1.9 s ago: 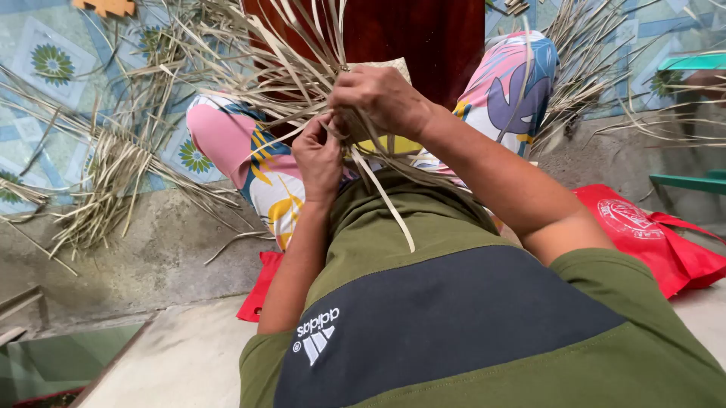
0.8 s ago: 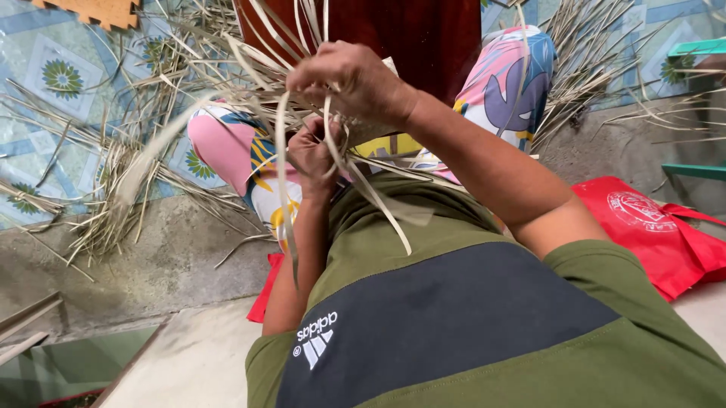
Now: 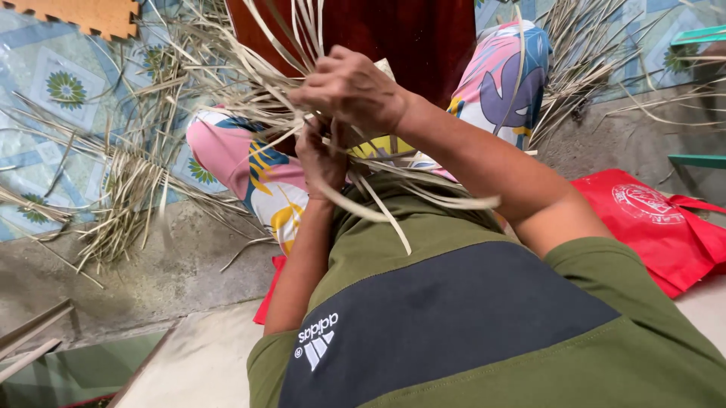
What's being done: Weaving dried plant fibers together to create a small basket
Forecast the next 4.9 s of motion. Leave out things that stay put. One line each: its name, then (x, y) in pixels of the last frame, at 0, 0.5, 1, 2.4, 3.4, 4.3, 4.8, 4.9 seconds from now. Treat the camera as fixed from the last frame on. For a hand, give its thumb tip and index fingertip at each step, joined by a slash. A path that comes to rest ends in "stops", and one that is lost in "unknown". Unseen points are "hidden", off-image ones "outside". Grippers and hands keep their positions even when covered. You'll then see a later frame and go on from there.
left hand: (336, 120)/(331, 127) (331, 115)/(334, 110) (332, 113)/(326, 104) (317, 106)/(325, 115) (356, 108)/(346, 102) (336, 99)/(331, 93) (327, 101)/(314, 94) (327, 103)/(315, 101)
right hand: (302, 103)/(296, 101) (325, 103)/(322, 98) (316, 107)/(323, 102) (374, 178)/(359, 164) (301, 70)/(300, 77) (418, 145)/(401, 153) (314, 108)/(314, 100) (315, 105)/(320, 99)

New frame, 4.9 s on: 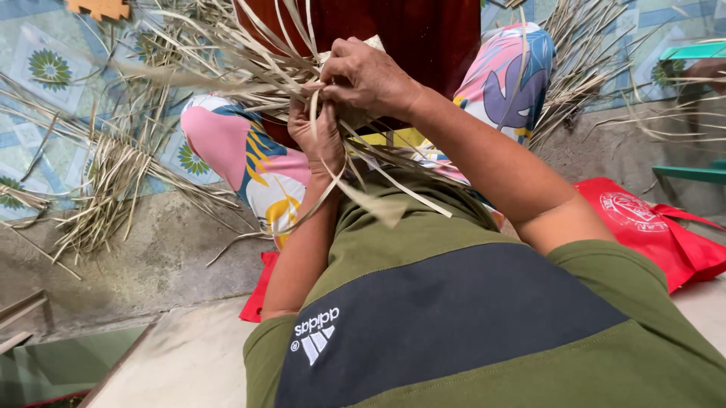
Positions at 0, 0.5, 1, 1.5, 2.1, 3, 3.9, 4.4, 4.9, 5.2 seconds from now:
partly woven straw basket with loose strands: (346, 86) (353, 85) (343, 83) (343, 90) (349, 95) (358, 96) (361, 98) (360, 108) stops
left hand: (332, 91)/(320, 88) (310, 99)/(295, 88) (302, 93)/(294, 102) (316, 110)/(320, 114) (319, 106)/(320, 100) (326, 105)/(329, 106) (328, 96)/(331, 96) (334, 101)/(338, 111) (346, 109)/(343, 105) (337, 105)/(341, 106)
right hand: (320, 92)/(325, 86) (266, 173)/(250, 177) (371, 104)/(348, 64) (329, 108)/(315, 105) (310, 100)/(313, 92) (310, 84)/(309, 81) (312, 83)/(314, 79) (334, 108)/(335, 107) (286, 68)/(273, 73) (276, 13)/outside

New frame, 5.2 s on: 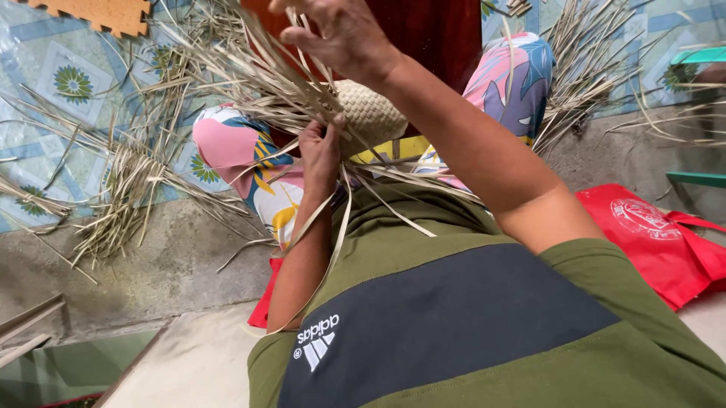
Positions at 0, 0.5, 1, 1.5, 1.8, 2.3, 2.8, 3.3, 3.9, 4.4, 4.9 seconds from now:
partly woven straw basket with loose strands: (361, 113) (362, 116) (359, 114) (349, 99) (354, 107) (357, 107) (351, 105) (351, 100) (348, 103) (347, 101) (343, 108)
left hand: (341, 115)/(345, 116) (338, 109)/(343, 104) (344, 117)/(346, 121) (334, 98)/(333, 104) (339, 112)/(342, 121) (336, 109)/(339, 121) (336, 114)/(326, 111) (300, 109)/(306, 109) (330, 148)/(320, 159) (316, 126)/(323, 133) (322, 136)/(325, 133)
right hand: (282, 32)/(275, 13) (330, 101)/(325, 94) (313, 79)/(314, 85) (357, 148)/(355, 146) (319, 105)/(311, 113) (349, 202)/(336, 193) (334, 107)/(326, 96) (285, 200)/(282, 204) (371, 119)/(342, 101) (365, 136)/(341, 106) (320, 135)/(318, 132)

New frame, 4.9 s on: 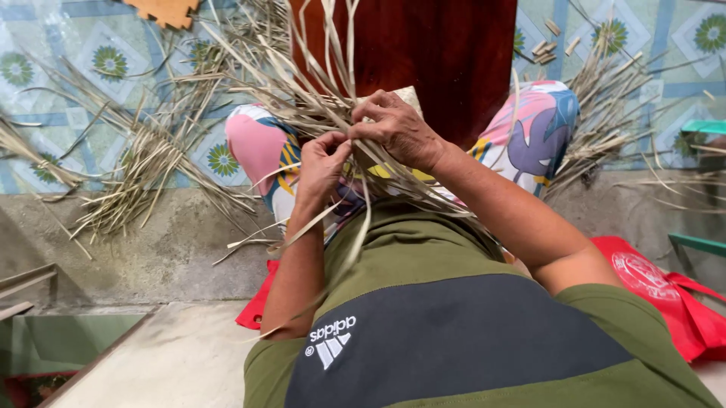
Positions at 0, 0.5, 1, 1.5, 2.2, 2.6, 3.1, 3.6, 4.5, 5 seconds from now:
partly woven straw basket with loose strands: (377, 120) (373, 134) (380, 131) (386, 131) (385, 131) (387, 135) (386, 127) (392, 139) stops
left hand: (351, 144)/(354, 141) (347, 151)/(353, 142) (355, 144)/(359, 138) (358, 140)/(361, 135) (357, 137)/(359, 144) (361, 135)/(362, 136) (367, 137)/(370, 143) (371, 136)/(371, 143) (379, 133)/(381, 136) (383, 143)/(377, 140)
right hand: (353, 142)/(351, 138) (353, 133)/(344, 129) (357, 143)/(353, 141) (342, 137)/(347, 129) (363, 141)/(357, 145) (348, 116)/(352, 112) (375, 152)/(370, 149) (343, 99)/(340, 82) (384, 116)/(379, 109) (374, 119)/(369, 116)

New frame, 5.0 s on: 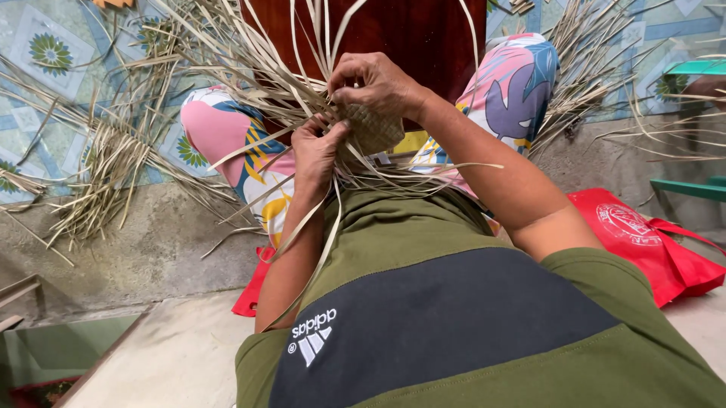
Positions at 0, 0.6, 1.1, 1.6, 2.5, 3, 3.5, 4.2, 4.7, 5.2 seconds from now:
partly woven straw basket with loose strands: (363, 116) (359, 111) (359, 109) (342, 87) (342, 94) (351, 95) (355, 98) (344, 112) (342, 103) (344, 103)
left hand: (350, 122)/(343, 120) (334, 108)/(347, 114) (341, 108)/(339, 121) (324, 87)/(319, 95) (320, 92)/(311, 89) (328, 95)/(318, 88) (331, 98)/(318, 97) (322, 105)/(309, 103) (295, 134)/(300, 129) (307, 115)/(311, 119)
right hand: (336, 97)/(330, 95) (331, 93)/(338, 102) (360, 149)/(354, 150) (322, 170)/(339, 112) (347, 214)/(342, 204) (655, 109)/(637, 95) (578, 162)/(558, 144) (312, 109)/(310, 101) (355, 81)/(331, 75) (368, 133)/(337, 91)

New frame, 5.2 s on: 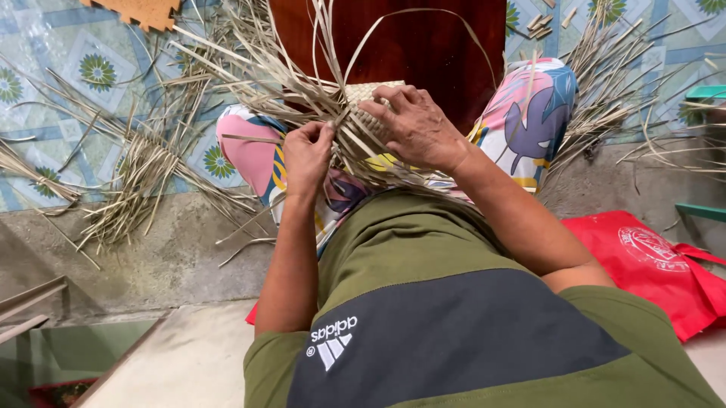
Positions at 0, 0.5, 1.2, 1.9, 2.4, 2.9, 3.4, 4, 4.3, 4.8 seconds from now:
left hand: (332, 126)/(335, 131) (341, 138)/(342, 139) (339, 132)/(337, 126) (345, 131)/(351, 133) (345, 129)/(343, 128) (347, 127)/(353, 133) (348, 130)/(348, 129) (350, 126)/(349, 128) (346, 124)/(344, 122) (356, 125)/(358, 120)
right hand: (389, 145)/(362, 104) (355, 142)/(337, 132) (338, 127)/(335, 122) (337, 130)/(344, 126) (343, 121)/(342, 117) (340, 124)/(340, 120) (345, 120)/(345, 115) (345, 122)/(348, 107) (364, 143)/(359, 143) (347, 122)/(343, 114)

